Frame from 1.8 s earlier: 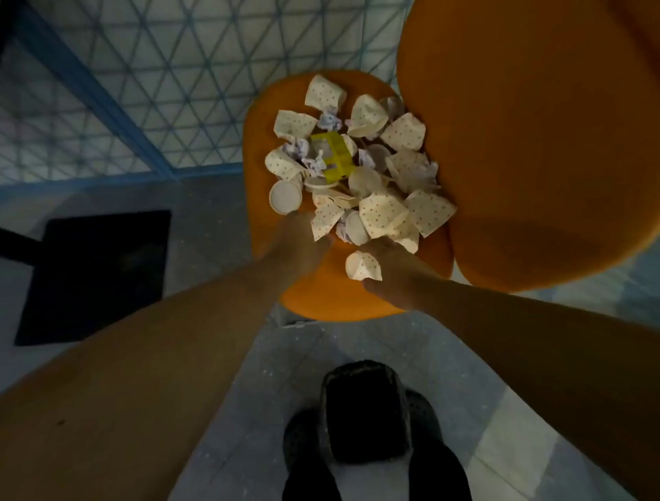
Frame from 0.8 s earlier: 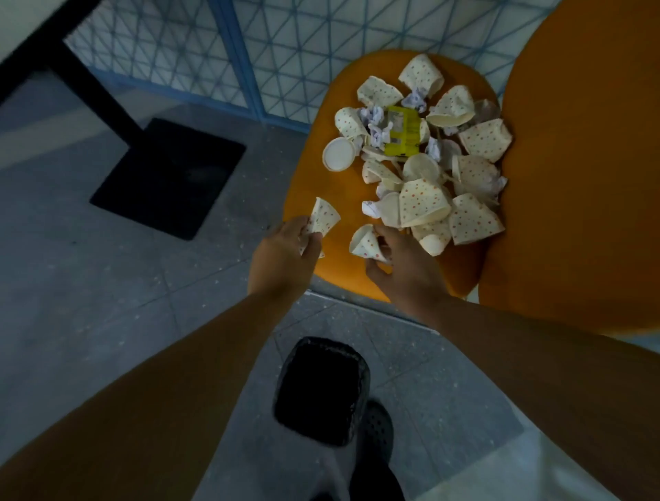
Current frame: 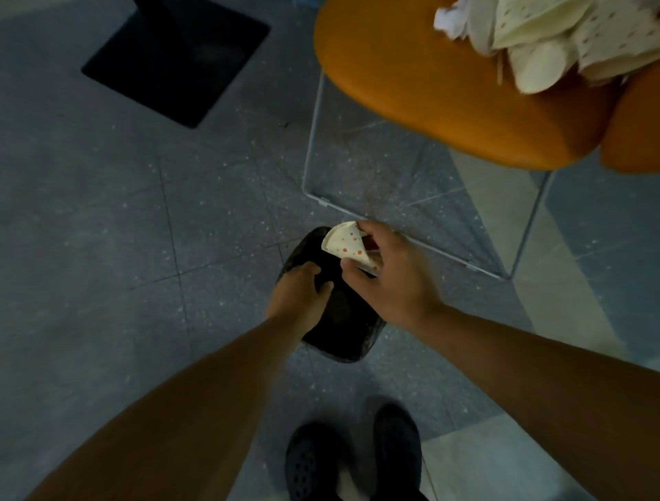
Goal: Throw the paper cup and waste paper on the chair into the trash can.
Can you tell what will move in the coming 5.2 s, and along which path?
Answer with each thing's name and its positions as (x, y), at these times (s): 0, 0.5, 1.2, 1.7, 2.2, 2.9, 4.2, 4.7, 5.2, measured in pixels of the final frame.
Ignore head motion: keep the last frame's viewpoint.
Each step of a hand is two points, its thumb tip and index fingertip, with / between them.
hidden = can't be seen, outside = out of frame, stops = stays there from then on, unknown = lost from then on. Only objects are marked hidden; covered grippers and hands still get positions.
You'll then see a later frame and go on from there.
dotted paper cup: (348, 244) (327, 296) hidden hidden hidden hidden hidden hidden hidden
dotted paper cup: (536, 19) (536, 19) (536, 19) (536, 19) outside outside hidden hidden hidden
dotted paper cup: (540, 63) (540, 63) (540, 63) (540, 63) (538, 55) outside hidden hidden hidden
dotted paper cup: (619, 39) (619, 39) (619, 39) (619, 39) (619, 39) (619, 39) (619, 39) (619, 39) (577, 44)
left hand: (332, 279)/(320, 270) (307, 224)/(299, 206) outside outside outside outside (336, 224)/(330, 190) outside (496, 10)/outside
right hand: (343, 261)/(354, 224) (346, 255)/(358, 220) outside (520, 38)/(568, 8) (521, 62)/(543, 41) (493, 18)/outside (358, 232)/(359, 206) outside (556, 39)/outside

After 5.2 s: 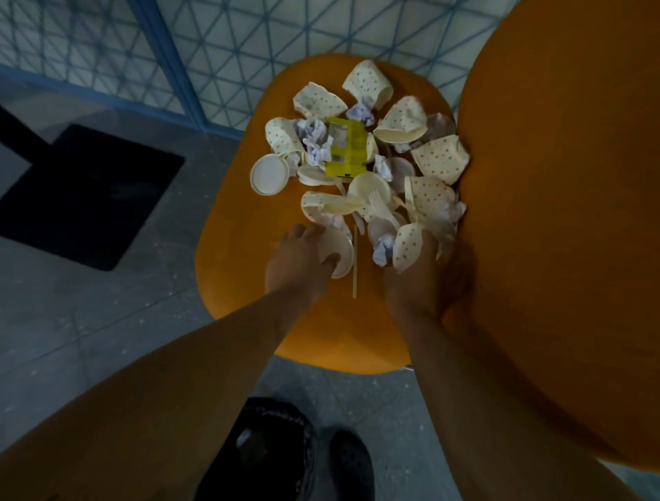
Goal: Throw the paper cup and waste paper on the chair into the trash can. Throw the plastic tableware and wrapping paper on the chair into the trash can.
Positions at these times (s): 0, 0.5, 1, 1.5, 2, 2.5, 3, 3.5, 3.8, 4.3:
round plastic lid: (336, 253) (311, 245) (167, 410) (204, 470) hidden hidden hidden hidden hidden hidden
dotted paper cup: (409, 246) (398, 243) (255, 428) (286, 466) (289, 460) (289, 460) (289, 460) hidden hidden hidden
dotted paper cup: (328, 205) (328, 205) (328, 205) (328, 205) (328, 205) (328, 205) (328, 205) (339, 195) (332, 177) (315, 301)
crumpled white paper: (330, 220) (330, 220) (330, 220) (330, 220) (330, 220) (330, 220) (330, 220) (331, 225) (340, 236) (308, 392)
left hand: (335, 252)/(322, 225) (326, 242)/(323, 229) (169, 415)/(167, 398) (204, 483)/(201, 467) (222, 453)/(225, 421) (210, 322)/(213, 283) (304, 222)/(307, 185) (319, 186)/(332, 175) (316, 165)/(322, 157) (294, 301)/(298, 287)
right hand: (388, 260)/(422, 232) (367, 267)/(425, 222) outside/(239, 432) outside/(262, 444) (246, 475)/(257, 420) (259, 353)/(271, 306) (308, 260)/(343, 233) (313, 235)/(346, 216) (324, 251)/(350, 229) (275, 415)/(307, 398)

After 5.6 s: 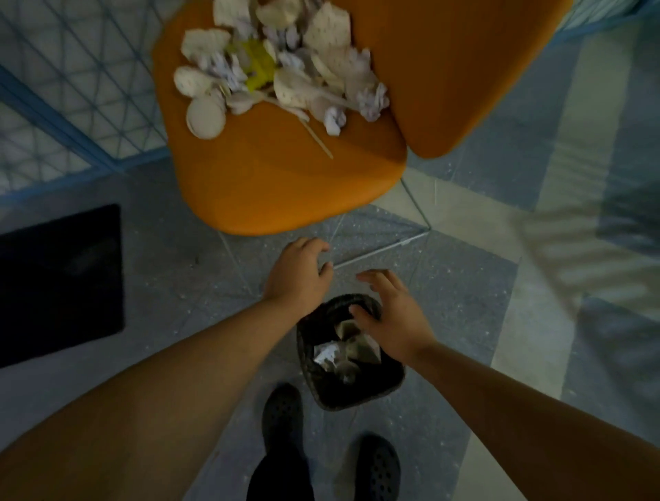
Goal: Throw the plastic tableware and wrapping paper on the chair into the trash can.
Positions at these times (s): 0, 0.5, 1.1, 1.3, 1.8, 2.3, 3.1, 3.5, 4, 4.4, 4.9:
round plastic lid: (293, 87) (293, 87) (300, 95) (311, 104) (305, 95) (302, 143) (339, 346) (354, 353) stops
white plastic fork: (328, 97) (328, 97) (318, 99) (322, 112) (342, 85) (342, 147) hidden hidden hidden hidden hidden
dotted paper cup: (234, 11) (234, 11) (234, 11) (234, 11) (234, 11) (234, 11) (234, 11) (234, 11) (234, 11) (234, 11) (250, 13)
left hand: (331, 258)/(328, 243) (283, 118)/(278, 102) (289, 81)/(289, 55) (304, 96)/(301, 62) (301, 77)/(293, 42) (315, 142)/(297, 95) (349, 355)/(339, 312) (332, 277)/(328, 258) (276, 80)/(269, 64) outside (262, 6)/outside
right hand: (352, 304)/(357, 273) (326, 172)/(331, 139) (313, 95)/(319, 76) (323, 110)/(321, 96) (327, 66)/(325, 61) (337, 155)/(335, 151) (365, 340)/(362, 317) (355, 291)/(349, 274) (312, 126)/(306, 111) (272, 30)/(273, 20) (267, 33)/outside

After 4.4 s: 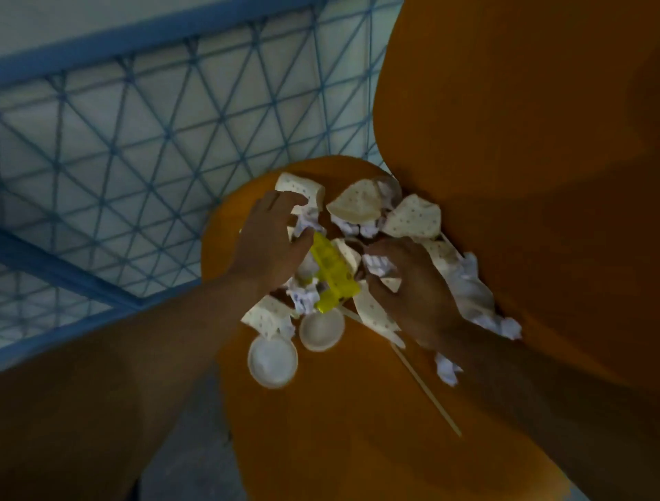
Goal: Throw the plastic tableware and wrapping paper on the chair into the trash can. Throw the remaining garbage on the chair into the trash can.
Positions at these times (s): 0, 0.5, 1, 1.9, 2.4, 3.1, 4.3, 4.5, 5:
dotted paper cup: (300, 190) (313, 197) (310, 175) outside outside outside stops
dotted paper cup: (357, 201) (348, 206) (359, 209) outside outside outside stops
crumpled white paper: (307, 220) (307, 220) (307, 220) (307, 220) (307, 220) (307, 220) (318, 219) stops
crumpled white paper: (345, 225) (345, 225) (345, 225) (345, 225) (345, 225) (345, 225) (345, 225) (344, 215) (346, 208)
left hand: (309, 227)/(304, 202) (330, 192)/(307, 173) (330, 177)/(309, 167) outside outside outside (324, 216)/(321, 209) (331, 219)/(318, 224) (321, 205)/(320, 203)
right hand: (370, 272)/(367, 250) (338, 225)/(344, 177) (343, 225)/(358, 177) outside outside outside (358, 220)/(361, 196) (336, 217)/(341, 196) (337, 211)/(342, 202)

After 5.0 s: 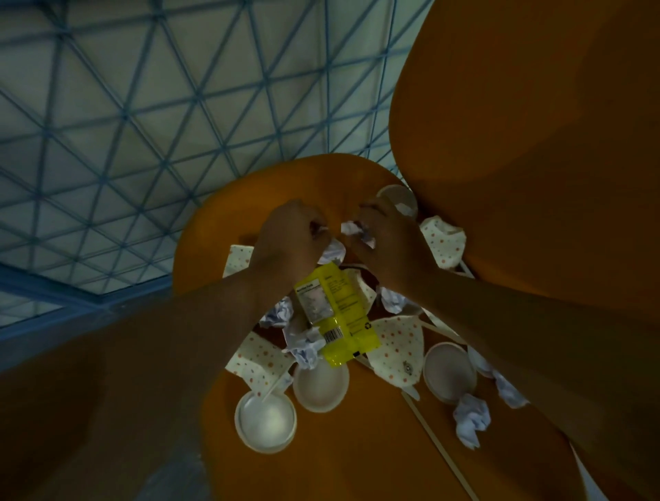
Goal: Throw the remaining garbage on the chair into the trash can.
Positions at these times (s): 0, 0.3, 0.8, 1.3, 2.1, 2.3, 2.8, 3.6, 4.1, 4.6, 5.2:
crumpled white paper: (329, 247) (356, 246) outside outside outside stops
crumpled white paper: (357, 231) (396, 248) outside outside hidden hidden hidden hidden hidden hidden hidden
dotted paper cup: (259, 364) (259, 364) (259, 364) (259, 364) (259, 364) (259, 364) (259, 364) (258, 328) (253, 311) (351, 452) outside
dotted paper cup: (239, 259) (239, 259) (239, 259) (239, 259) (239, 259) (239, 259) (239, 259) (251, 262) (277, 236) (430, 378) outside
left hand: (327, 227)/(325, 223) (348, 219)/(341, 215) outside outside outside outside outside (292, 348)/(265, 302) (285, 330)/(252, 291) outside/(340, 418) outside
right hand: (347, 236)/(353, 223) (388, 262)/(392, 238) outside outside outside outside outside (242, 285)/(248, 233) (272, 244)/(264, 207) (433, 415)/(436, 359) outside

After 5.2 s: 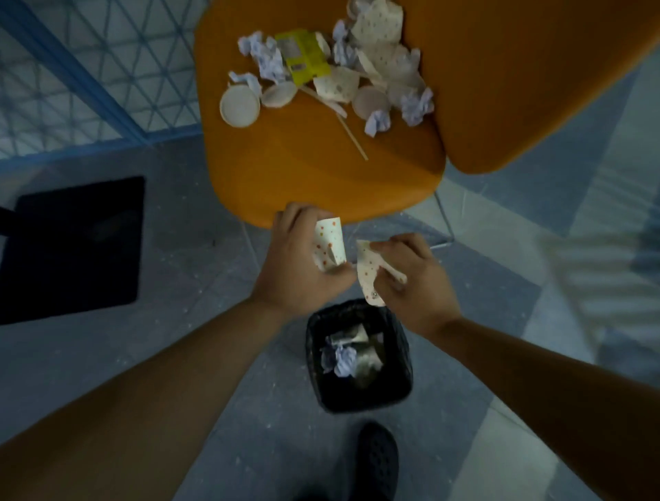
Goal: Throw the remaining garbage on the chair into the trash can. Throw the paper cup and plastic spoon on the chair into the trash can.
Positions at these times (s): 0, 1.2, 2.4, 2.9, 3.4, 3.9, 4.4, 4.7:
dotted paper cup: (329, 244) (346, 361) stops
dotted paper cup: (375, 272) (373, 368) (373, 368) (373, 368) (373, 368) (373, 368) hidden hidden
dotted paper cup: (377, 23) (377, 23) (384, 19) outside outside (356, 135) (341, 304) (356, 331)
dotted paper cup: (384, 64) (384, 64) (383, 52) (379, 37) (370, 21) (384, 198) (372, 353) (378, 345)
left hand: (354, 260)/(332, 219) (355, 247)/(356, 227) outside outside outside (356, 129)/(354, 101) (341, 309)/(339, 292) (361, 341)/(358, 318)
right hand: (382, 271)/(374, 246) (378, 269)/(368, 239) (362, 46)/(386, 10) (358, 25)/outside (348, 15)/outside (375, 195)/(392, 151) (356, 370)/(369, 319) (366, 367)/(379, 321)

